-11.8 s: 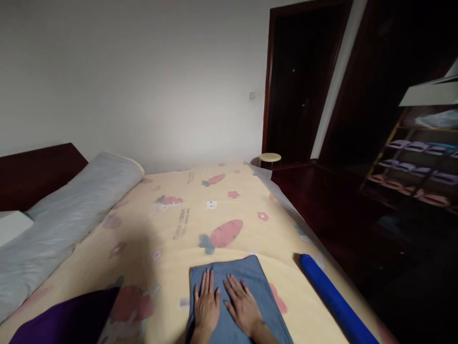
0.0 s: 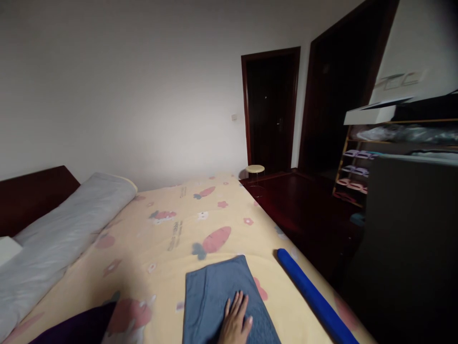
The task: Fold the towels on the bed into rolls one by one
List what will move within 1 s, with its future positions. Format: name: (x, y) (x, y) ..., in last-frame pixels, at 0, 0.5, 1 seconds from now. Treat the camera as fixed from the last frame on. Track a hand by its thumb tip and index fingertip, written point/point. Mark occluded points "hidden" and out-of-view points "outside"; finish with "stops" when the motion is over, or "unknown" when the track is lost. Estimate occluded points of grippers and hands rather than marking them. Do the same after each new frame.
left hand: (249, 318)/(247, 295) (225, 306)/(220, 287) (198, 303)/(200, 284)

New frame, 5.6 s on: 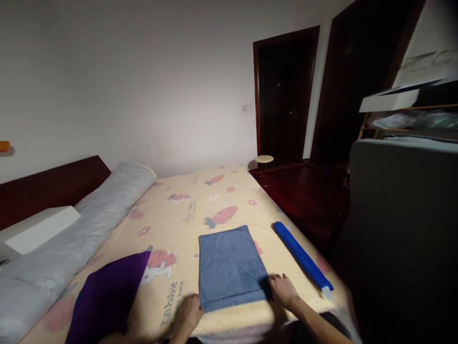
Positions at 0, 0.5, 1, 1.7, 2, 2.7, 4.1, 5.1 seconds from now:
gray-blue towel: (230, 262) (230, 263) (230, 263) (231, 264) (230, 262) (229, 264) (229, 265) (232, 274)
left hand: (196, 310)/(199, 307) (207, 306)/(207, 302) (212, 304)/(206, 297) (213, 304)/(215, 293) (219, 315)/(222, 300) (216, 314)/(217, 297) (204, 308)/(213, 296) (200, 328)/(206, 322)
right hand: (276, 289)/(267, 282) (272, 294)/(265, 284) (246, 309)/(240, 299) (227, 305)/(225, 302) (227, 307)/(225, 305) (268, 299)/(266, 300) unknown

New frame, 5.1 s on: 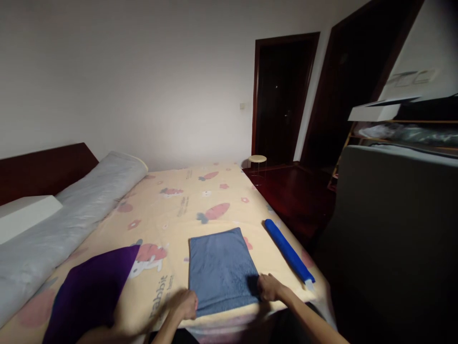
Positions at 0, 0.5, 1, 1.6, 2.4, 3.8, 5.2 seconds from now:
left hand: (189, 318)/(195, 313) (186, 309)/(191, 305) unknown
right hand: (267, 296)/(261, 295) (266, 290)/(262, 285) (261, 289)/(252, 281) (245, 292)/(241, 293) (242, 297)/(237, 298) (245, 297)/(240, 288) (243, 284)/(240, 272)

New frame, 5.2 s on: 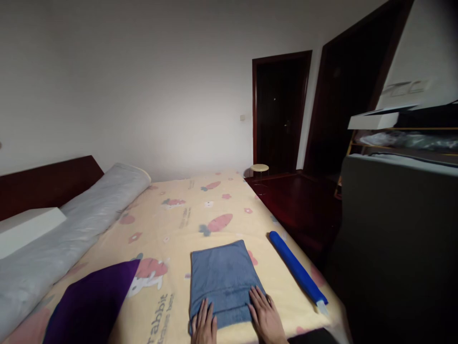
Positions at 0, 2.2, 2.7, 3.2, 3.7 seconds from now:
left hand: (212, 320)/(214, 304) (194, 327)/(200, 317) (217, 322)/(224, 306) (212, 325)/(219, 305) (211, 312)/(213, 297)
right hand: (249, 306)/(246, 292) (259, 308)/(254, 304) (239, 320)/(228, 309) (242, 313)/(234, 300) (248, 299)/(245, 293)

